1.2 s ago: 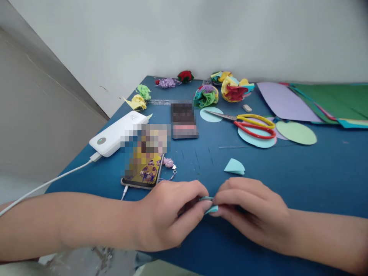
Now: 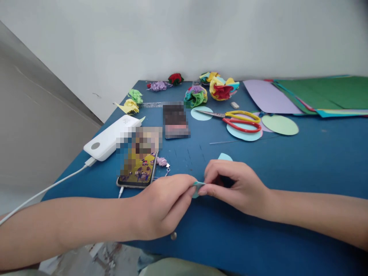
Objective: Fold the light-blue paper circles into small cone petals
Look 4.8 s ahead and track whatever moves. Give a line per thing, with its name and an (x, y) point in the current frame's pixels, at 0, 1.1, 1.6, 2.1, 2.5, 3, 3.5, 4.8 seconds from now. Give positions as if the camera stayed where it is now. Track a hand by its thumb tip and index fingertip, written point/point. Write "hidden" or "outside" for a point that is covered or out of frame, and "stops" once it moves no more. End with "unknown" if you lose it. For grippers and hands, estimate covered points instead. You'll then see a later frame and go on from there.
light-blue folded paper petal: (197, 189) (202, 208) (200, 193) (197, 187) (196, 186) (196, 184) (198, 184) (160, 198)
left hand: (192, 193)/(198, 199) (203, 195)/(192, 214) (201, 190)/(194, 201) (202, 190)/(198, 202) (198, 186)/(199, 202) (200, 186)/(198, 203) (206, 198)/(202, 203) (174, 134)/(163, 150)
right hand: (201, 191)/(210, 191) (207, 202)/(217, 214) (206, 190)/(220, 209) (210, 195)/(203, 191) (201, 185)/(206, 190) (202, 185)/(202, 184) (202, 182)/(203, 187) (168, 202)/(153, 195)

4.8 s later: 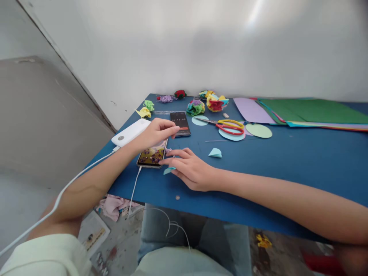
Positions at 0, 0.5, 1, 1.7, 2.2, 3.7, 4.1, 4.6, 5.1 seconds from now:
light-blue folded paper petal: (169, 170) (162, 168) (174, 156) (175, 152) (176, 153) hidden (185, 152) (201, 156) (208, 159)
left hand: (181, 129)/(173, 139) (209, 251)/(200, 237) unknown
right hand: (174, 172)/(164, 169) (167, 166)/(160, 163) (175, 159)/(171, 164) (176, 151)/(180, 162) (178, 151)/(187, 160) (195, 169)/(195, 169) (184, 151)/(181, 152) (207, 161)/(209, 166) (222, 140)/(225, 143)

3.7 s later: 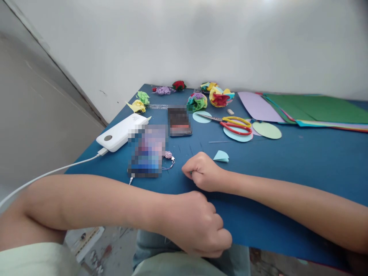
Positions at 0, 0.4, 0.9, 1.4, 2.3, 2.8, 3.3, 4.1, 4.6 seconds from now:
light-blue folded paper petal: hidden (187, 154) (205, 159) (213, 164) (213, 158) (214, 158) (217, 159) stops
light-blue paper circle: (202, 117) (202, 117) (202, 117) (202, 117) (205, 119) (206, 126) (208, 126) (208, 126) (205, 128)
left hand: (226, 248)/(211, 235) (226, 248)/(210, 236) (217, 191)/(213, 171) (220, 190)/(220, 168) (229, 194)/(223, 156) (224, 221)/(222, 197) (218, 188)/(219, 163) (222, 187)/(223, 164) (227, 184)/(224, 160)
right hand: (200, 177)/(200, 178) (186, 155)/(182, 156) (212, 165)/(214, 170) (229, 141)/(233, 144) (209, 131)/(208, 124) (206, 134)/(208, 123) (229, 160)/(222, 163) (232, 154)/(226, 155) (206, 136)/(203, 120)

